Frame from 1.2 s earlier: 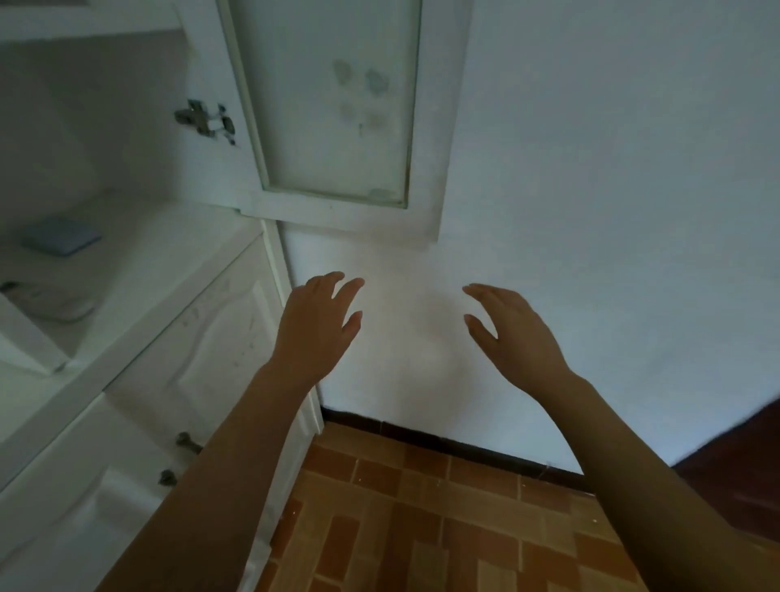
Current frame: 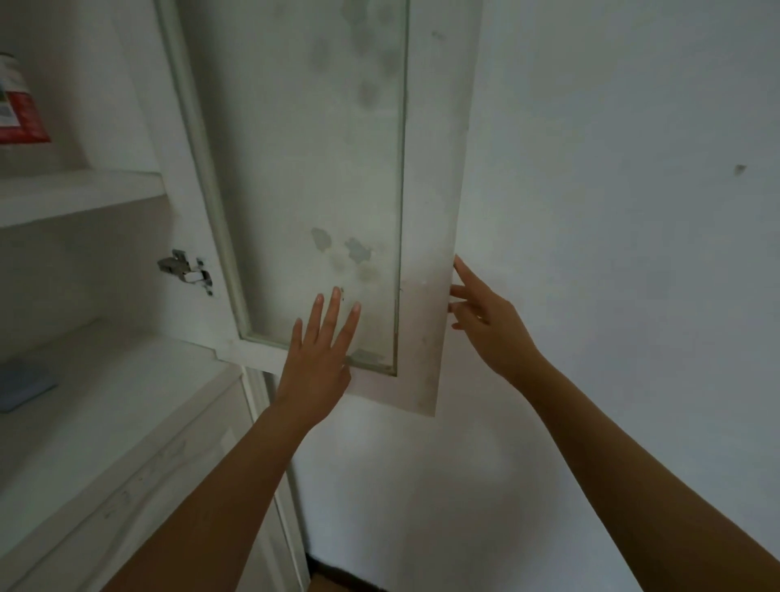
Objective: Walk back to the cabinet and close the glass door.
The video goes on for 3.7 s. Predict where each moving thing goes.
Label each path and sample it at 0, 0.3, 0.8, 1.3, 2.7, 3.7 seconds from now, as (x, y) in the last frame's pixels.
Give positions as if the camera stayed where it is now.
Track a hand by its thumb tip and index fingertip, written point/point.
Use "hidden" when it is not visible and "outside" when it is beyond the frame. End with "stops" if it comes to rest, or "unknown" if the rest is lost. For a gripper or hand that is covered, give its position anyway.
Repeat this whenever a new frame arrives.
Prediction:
white-framed glass cabinet door: (323, 189) (323, 197) (259, 213) (59, 283) outside outside
left hand: (344, 369)/(355, 303) (328, 374)/(347, 306) (297, 417)/(310, 347) (261, 575)/(228, 415) outside outside
right hand: (455, 300)/(452, 250) (456, 309)/(450, 257) (423, 370)/(409, 301) (303, 448)/(261, 376) outside outside

